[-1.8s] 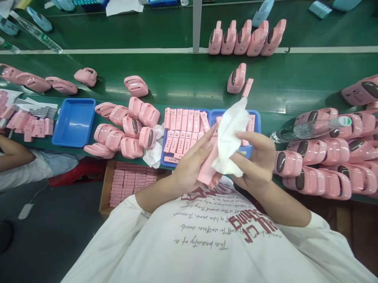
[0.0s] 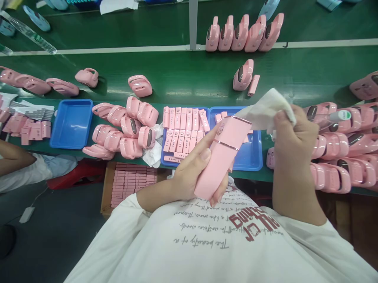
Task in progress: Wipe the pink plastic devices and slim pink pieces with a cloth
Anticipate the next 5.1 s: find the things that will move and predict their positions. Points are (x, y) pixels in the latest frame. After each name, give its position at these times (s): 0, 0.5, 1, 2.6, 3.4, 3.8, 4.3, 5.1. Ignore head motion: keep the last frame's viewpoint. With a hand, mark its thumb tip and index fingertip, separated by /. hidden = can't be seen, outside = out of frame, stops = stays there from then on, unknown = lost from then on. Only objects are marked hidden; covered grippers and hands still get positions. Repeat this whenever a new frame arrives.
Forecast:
white wiping cloth: (232, 144) (234, 144) (238, 151) (230, 151) (263, 121) (257, 135) (229, 154) (240, 147)
slim pink piece: (223, 157) (222, 179) (220, 185) (220, 185) (219, 157) (226, 154) (221, 142) hidden
left hand: (214, 148)/(224, 120) (225, 157)/(239, 175) (226, 161)/(237, 144) (227, 161)/(234, 187) (210, 149)/(223, 124) (220, 155)/(228, 124) (226, 155)/(220, 131) (220, 124)/(216, 112)

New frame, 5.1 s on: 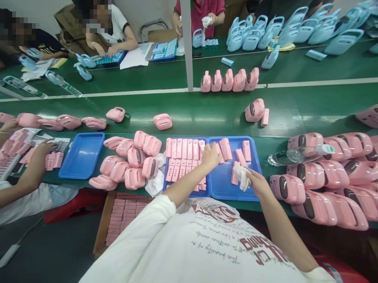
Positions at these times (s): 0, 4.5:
slim pink piece: (202, 147) (208, 171)
left hand: (219, 154)/(215, 143) (196, 146)/(225, 151)

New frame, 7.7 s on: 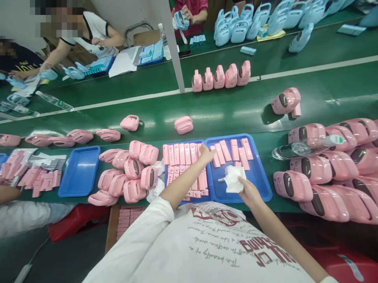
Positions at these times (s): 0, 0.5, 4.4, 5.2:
white wiping cloth: (234, 178) (241, 172) (264, 171) (226, 158)
pink plastic device with handle: (184, 125) (183, 122) (208, 185) (235, 196)
right hand: (235, 177)/(234, 175) (242, 170)/(241, 168) (290, 167)/(272, 157) (239, 161)/(228, 164)

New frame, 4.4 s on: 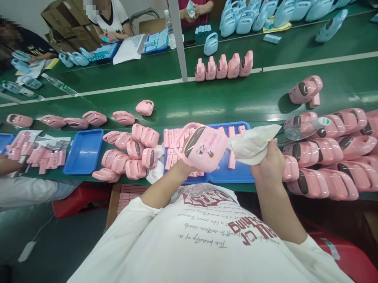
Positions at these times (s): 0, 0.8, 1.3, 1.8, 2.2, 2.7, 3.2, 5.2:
white wiping cloth: (254, 145) (221, 134) (236, 128) (235, 163) (234, 177) (250, 162) (220, 120) (209, 136)
slim pink piece: (232, 160) (232, 160) (232, 160) (232, 160) (231, 153) (234, 134) (216, 100) (220, 106)
pink plastic device with handle: (202, 147) (226, 161) (223, 149) (209, 140) (208, 137) (199, 117) (196, 103) (208, 100)
pink plastic device with handle: (145, 108) (145, 108) (145, 108) (145, 108) (145, 108) (145, 108) (145, 108) (188, 123)
left hand: (199, 134)/(220, 141) (223, 143)/(233, 159) (219, 147)/(217, 143) (196, 133)/(209, 140) (197, 132)/(204, 136) (197, 115)/(199, 119) (203, 108)/(193, 105) (200, 153)/(176, 122)
right hand: (276, 138)/(262, 132) (232, 135)/(223, 141) (235, 129)/(229, 134) unknown

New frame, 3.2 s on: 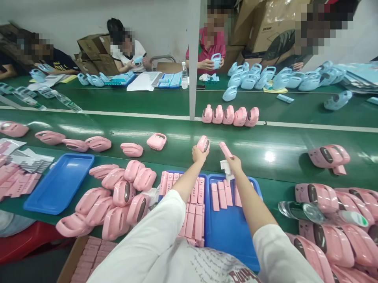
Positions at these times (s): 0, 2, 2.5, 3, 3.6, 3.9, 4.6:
white wiping cloth: (227, 169) (226, 227) (242, 242) (260, 260) (225, 212) (235, 217) (240, 252)
slim pink piece: (226, 151) (234, 168) stops
pink plastic device with handle: (203, 146) (221, 162) stops
pink plastic device with handle: (157, 141) (202, 212) outside (207, 268) outside outside (218, 280)
left hand: (210, 152)/(199, 146) (211, 248)/(182, 179) outside/(206, 213) (188, 258)/(206, 220) (186, 282)/(237, 255) (206, 254)/(210, 223) (206, 251)/(199, 211)
right hand: (226, 157)/(227, 159) (227, 232)/(217, 204) unknown

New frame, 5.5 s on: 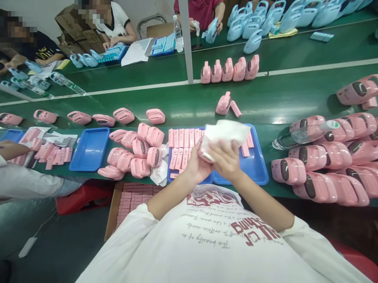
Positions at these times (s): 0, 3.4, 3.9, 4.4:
white wiping cloth: (224, 136) hidden hidden (328, 134)
pink plastic device with handle: (208, 148) (182, 121) (190, 127) (190, 123)
clear plastic water bottle: (304, 134) hidden hidden (294, 149)
left hand: (202, 140)/(214, 142) (187, 137)/(178, 111) (198, 149)/(174, 113) (196, 142)/(181, 115)

